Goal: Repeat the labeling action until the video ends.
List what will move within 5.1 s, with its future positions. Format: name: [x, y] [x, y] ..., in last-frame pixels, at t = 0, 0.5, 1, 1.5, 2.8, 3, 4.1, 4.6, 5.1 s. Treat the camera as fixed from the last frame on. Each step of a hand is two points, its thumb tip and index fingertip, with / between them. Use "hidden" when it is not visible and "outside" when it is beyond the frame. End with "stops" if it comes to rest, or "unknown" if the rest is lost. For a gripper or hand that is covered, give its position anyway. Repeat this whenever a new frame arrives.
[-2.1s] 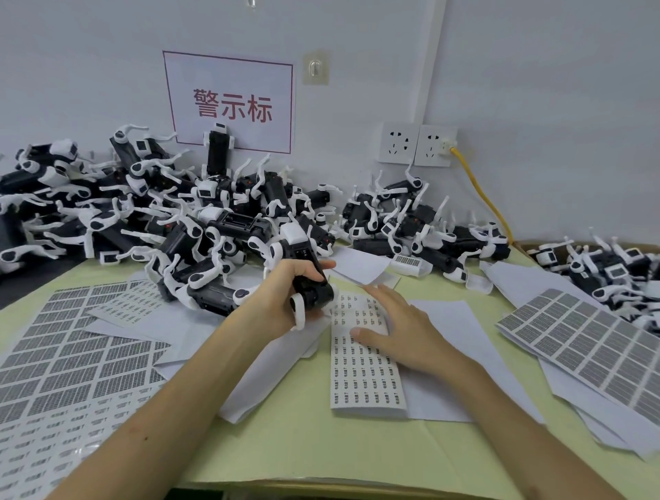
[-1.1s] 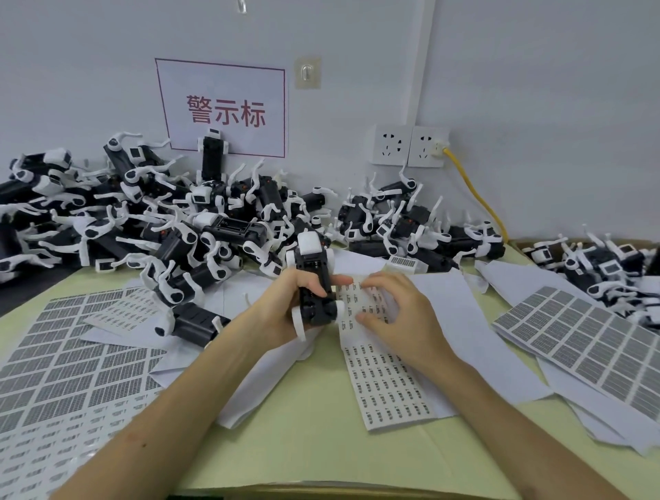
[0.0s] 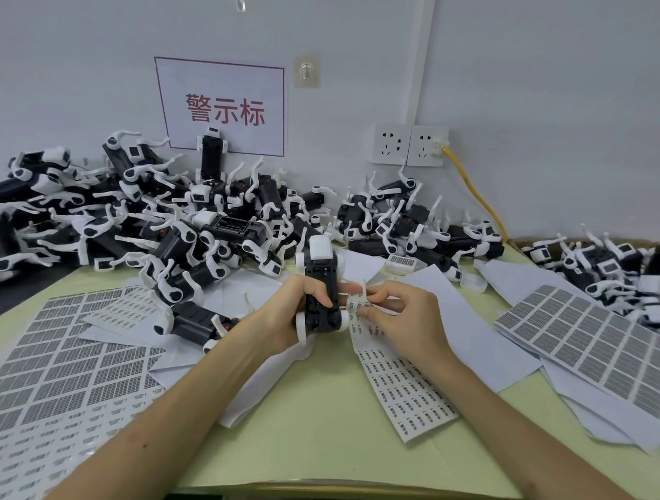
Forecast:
black and white toy robot dog: [321, 283] [320, 284] [318, 281] [317, 280] [328, 281] [330, 284] [352, 259] [379, 263] [362, 292]
left hand: [329, 307]/[355, 293] [330, 305]/[358, 293] [327, 300]/[352, 287] [328, 302]/[350, 286] [336, 310]/[363, 287] [339, 314]/[368, 288] [350, 264]/[370, 278] [319, 250]/[333, 267] [365, 291]/[370, 288]
right hand: [360, 311]/[370, 305] [362, 309]/[371, 306] [360, 303]/[362, 291] [380, 303]/[370, 298] [376, 284]/[371, 284] [373, 285]/[372, 285] [375, 272]/[393, 243] [419, 245]/[410, 252] [392, 255]/[393, 251]

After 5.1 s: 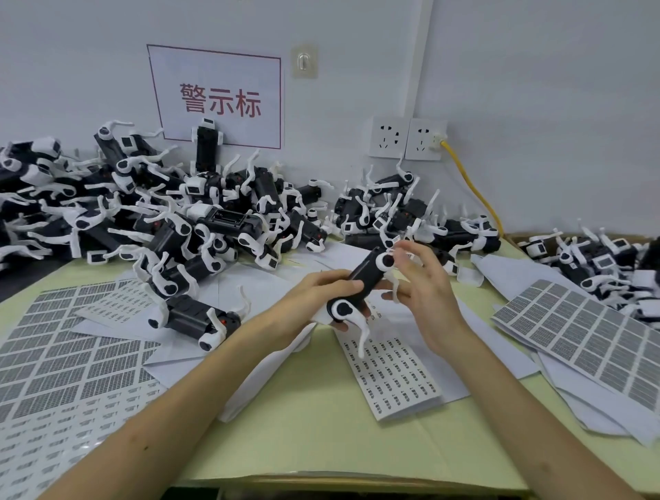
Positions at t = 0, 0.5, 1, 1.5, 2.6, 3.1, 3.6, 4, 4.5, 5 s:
black and white toy robot dog: [359, 286] [343, 269] [352, 278] [353, 281] [359, 280] [360, 287] [361, 288] [357, 285] [335, 271] [364, 281]
left hand: [362, 285]/[368, 281] [352, 277]/[351, 272] [363, 297]/[360, 278] [365, 301]/[357, 275] [365, 290]/[371, 287] [366, 294]/[372, 302] [368, 293]/[373, 302] [365, 286]/[371, 294] [334, 253]/[359, 270] [311, 240]/[355, 271]
right hand: [390, 249]/[390, 244] [375, 275]/[372, 276] [373, 275]/[367, 280] [373, 277]/[368, 283] [372, 265]/[367, 287] [375, 273]/[375, 294] [372, 274]/[374, 296] [373, 275]/[375, 295] [411, 265]/[400, 252] [393, 270]/[384, 276]

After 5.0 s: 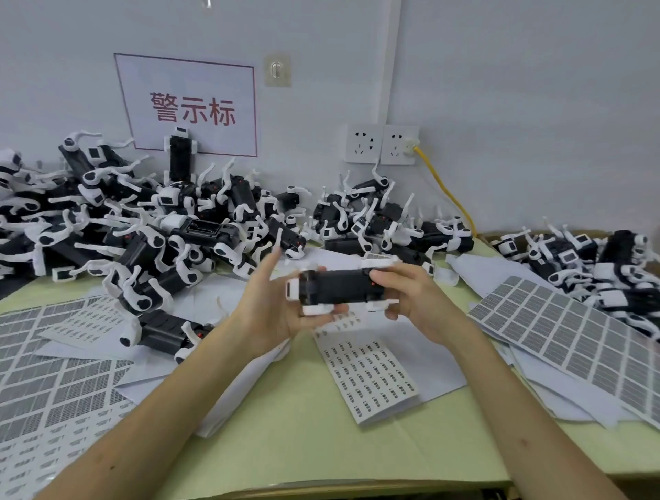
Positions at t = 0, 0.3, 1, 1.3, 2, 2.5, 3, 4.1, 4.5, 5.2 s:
black and white toy robot dog: [342, 287] [469, 179] hidden hidden hidden hidden hidden hidden hidden hidden
black and white toy robot dog: [201, 232] [201, 232] [201, 232] [201, 232] [202, 222] [311, 252] [333, 262] [337, 288] [276, 259] [273, 284]
white sheet of small labels: [359, 359] [359, 359] [359, 359] [359, 359] [359, 359] [359, 359] [359, 359] [359, 359] [359, 359] [364, 339]
left hand: [289, 248]/[333, 276] [280, 249]/[310, 268] [293, 264]/[295, 262] [243, 248]/[209, 245] [217, 226]/[236, 238] [329, 269]/[328, 264] [330, 271]/[347, 278] [333, 287]/[343, 300] [278, 249]/[292, 264] [289, 258]/[293, 265]
right hand: [370, 274]/[363, 280] [479, 227]/[459, 222] [384, 280]/[374, 279] [375, 285]/[366, 288] [372, 289]/[363, 294] [327, 307]/[350, 244] [319, 318]/[342, 250] [386, 250]/[348, 266] [359, 290]/[365, 282] [376, 305]/[351, 280]

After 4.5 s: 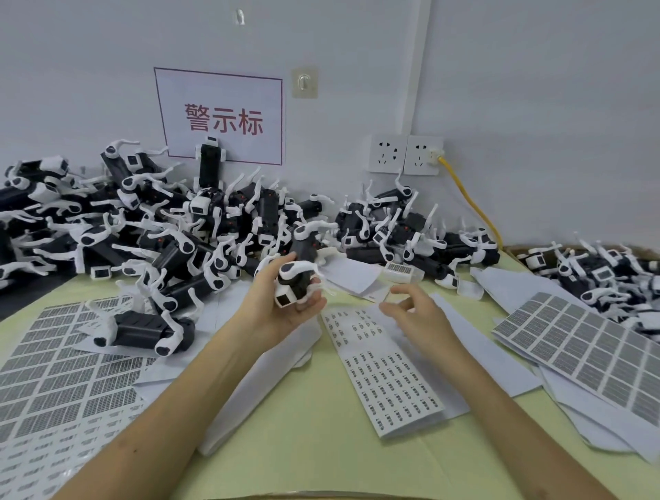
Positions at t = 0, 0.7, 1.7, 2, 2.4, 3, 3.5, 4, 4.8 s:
black and white toy robot dog: [300, 266] [297, 290] [313, 291] [315, 295] [316, 293] [317, 295] [300, 281] [326, 301] [332, 305]
white sheet of small labels: [379, 366] [385, 351] [387, 352] [387, 359] [394, 357] [396, 357] [376, 355] stops
left hand: [302, 257]/[315, 271] [312, 265]/[316, 272] [334, 298]/[362, 284] [334, 302]/[363, 288] [335, 298]/[361, 283] [336, 302]/[364, 281] [322, 289]/[324, 279] [346, 311]/[348, 301] [354, 318]/[355, 306]
right hand: [381, 300]/[387, 293] [398, 316]/[373, 290] [366, 300]/[364, 285] [366, 305]/[366, 295] [369, 299]/[370, 293] [370, 300]/[370, 295] [391, 296]/[381, 290] [386, 300]/[371, 294] [375, 294]/[378, 297]

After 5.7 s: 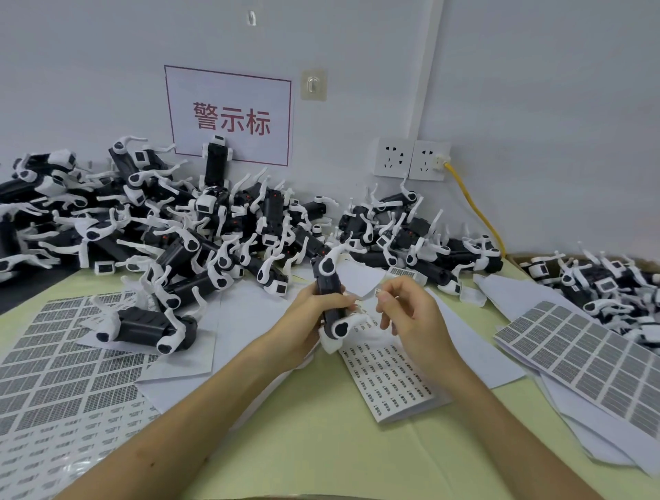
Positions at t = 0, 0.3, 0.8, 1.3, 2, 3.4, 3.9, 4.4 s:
black and white toy robot dog: [332, 299] [345, 303] [356, 312] [357, 312] [357, 312] [359, 315] [355, 313] [372, 343]
left hand: [360, 305]/[347, 298] [366, 313]/[359, 301] [376, 325]/[363, 300] [379, 326]/[363, 298] [382, 326]/[364, 301] [376, 323]/[375, 319] [350, 285]/[376, 327] [287, 286]/[269, 263]
right hand: [378, 293]/[379, 300] [375, 292]/[377, 298] [370, 299]/[368, 305] [372, 298]/[371, 305] [372, 298]/[386, 315] [379, 293]/[386, 316] [385, 301]/[370, 282] [390, 312]/[375, 312]

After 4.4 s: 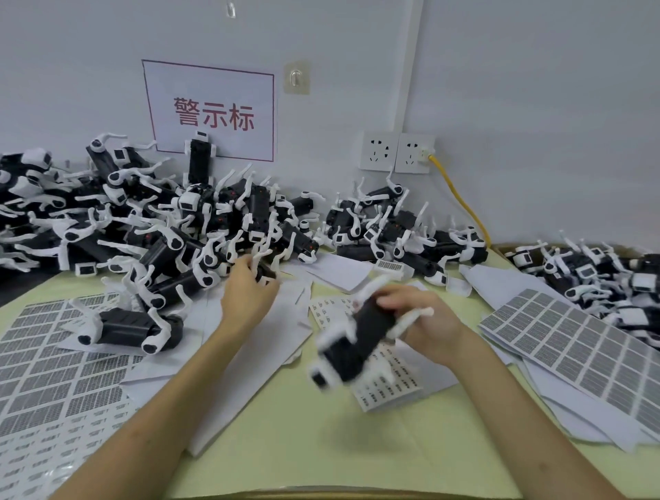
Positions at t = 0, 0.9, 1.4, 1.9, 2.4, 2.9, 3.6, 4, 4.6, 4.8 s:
black and white toy robot dog: [256, 268] [352, 271] [364, 255] [355, 286] [313, 268] [305, 273] [326, 281] [319, 271] stops
white sheet of small labels: [363, 350] [363, 350] [363, 350] [363, 350] [363, 350] [357, 350] [376, 340] [368, 332] [366, 338] [370, 338]
left hand: [275, 282]/[256, 260] [313, 261]/[312, 273] [307, 255]/[311, 265] [335, 271]/[356, 301] [318, 263]/[331, 275] [312, 263]/[325, 276] [328, 270]/[353, 279] [320, 261]/[346, 276] stops
right hand: [376, 304]/[362, 305] [344, 314]/[357, 265] [379, 268]/[375, 257] [390, 259]/[374, 266] [381, 290]/[384, 281] [370, 321]/[366, 293] [360, 302]/[360, 278] [353, 299]/[355, 278] [359, 300]/[361, 288] [360, 300]/[361, 295]

